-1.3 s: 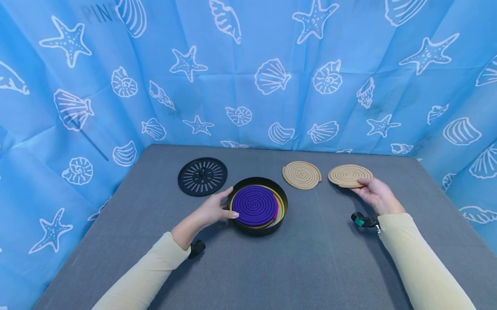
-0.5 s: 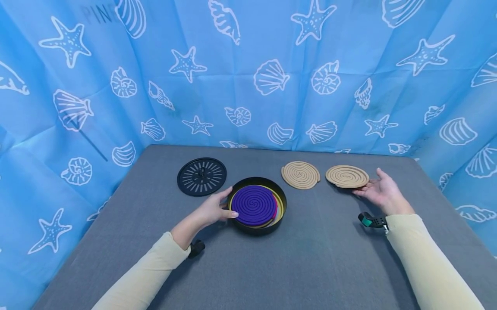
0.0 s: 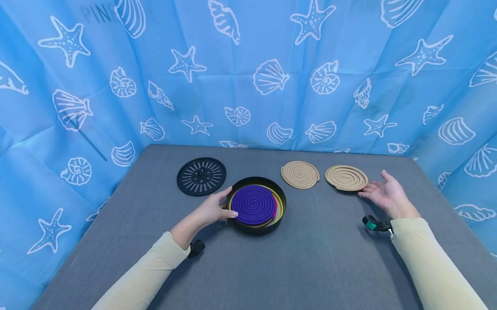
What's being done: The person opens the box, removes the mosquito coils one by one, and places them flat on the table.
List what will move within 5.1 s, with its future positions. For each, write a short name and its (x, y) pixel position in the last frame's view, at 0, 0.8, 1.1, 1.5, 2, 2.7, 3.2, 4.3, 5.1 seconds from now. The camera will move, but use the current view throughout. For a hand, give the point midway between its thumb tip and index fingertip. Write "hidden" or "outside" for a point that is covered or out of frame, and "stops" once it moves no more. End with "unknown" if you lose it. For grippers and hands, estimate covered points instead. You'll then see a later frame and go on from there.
right hand: (384, 180) (391, 187) (388, 187) (372, 183) (355, 180) (320, 183) (299, 185) (285, 181) (285, 181)

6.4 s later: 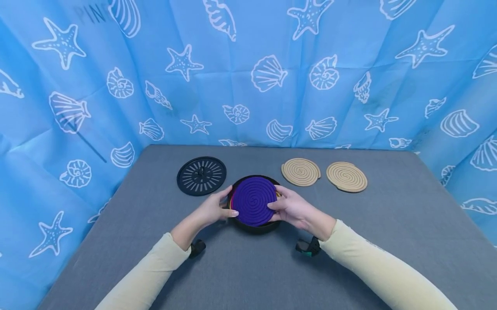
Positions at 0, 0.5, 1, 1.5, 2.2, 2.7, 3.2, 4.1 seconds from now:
purple mosquito coil: (255, 201) (276, 191) (294, 184) (314, 176) (340, 167) (359, 163) (376, 163) (398, 162)
right hand: (271, 196) (294, 187) (313, 181) (333, 174) (360, 168) (379, 166) (397, 166) (420, 170)

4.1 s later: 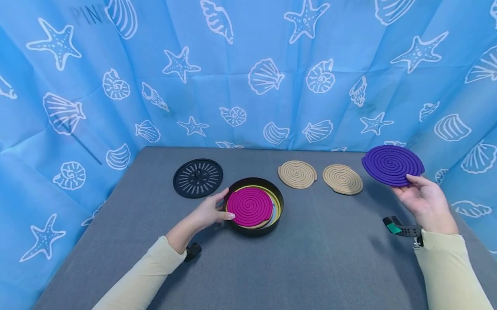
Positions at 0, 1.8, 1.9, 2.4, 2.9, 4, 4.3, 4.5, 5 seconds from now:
purple mosquito coil: (393, 164) (392, 174) (393, 176) (393, 178) (390, 181) stops
right hand: (415, 173) (421, 181) (423, 182) (430, 189) (435, 194) (404, 177) (383, 179) (373, 176) (341, 183)

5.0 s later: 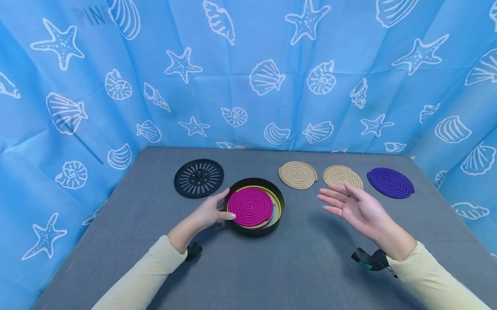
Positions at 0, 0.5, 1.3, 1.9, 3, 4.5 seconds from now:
pink mosquito coil: (251, 208) (251, 208) (251, 208) (250, 207) (248, 204) (300, 196)
right hand: (342, 183) (309, 185) (284, 182) (280, 182) (263, 195) (312, 189)

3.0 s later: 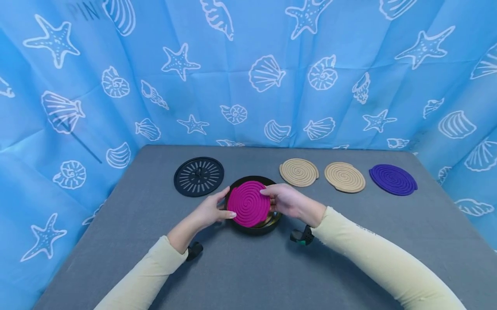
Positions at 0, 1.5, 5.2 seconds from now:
pink mosquito coil: (248, 203) (301, 195) (423, 230)
right hand: (264, 194) (313, 187) unknown

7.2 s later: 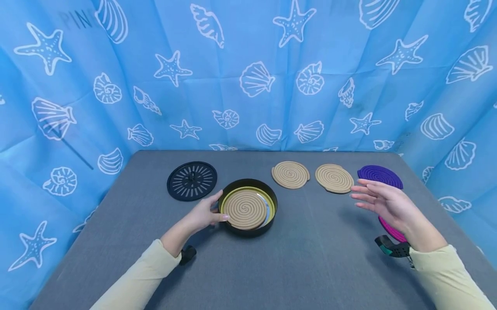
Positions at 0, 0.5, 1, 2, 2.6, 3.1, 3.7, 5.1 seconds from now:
beige mosquito coil: (245, 209) (245, 209) (245, 209) (245, 209) (245, 209) (244, 209) (245, 207) (264, 201)
right hand: (367, 183) (339, 185) (314, 187) (275, 184) (266, 182) (266, 183) (267, 183) (278, 190)

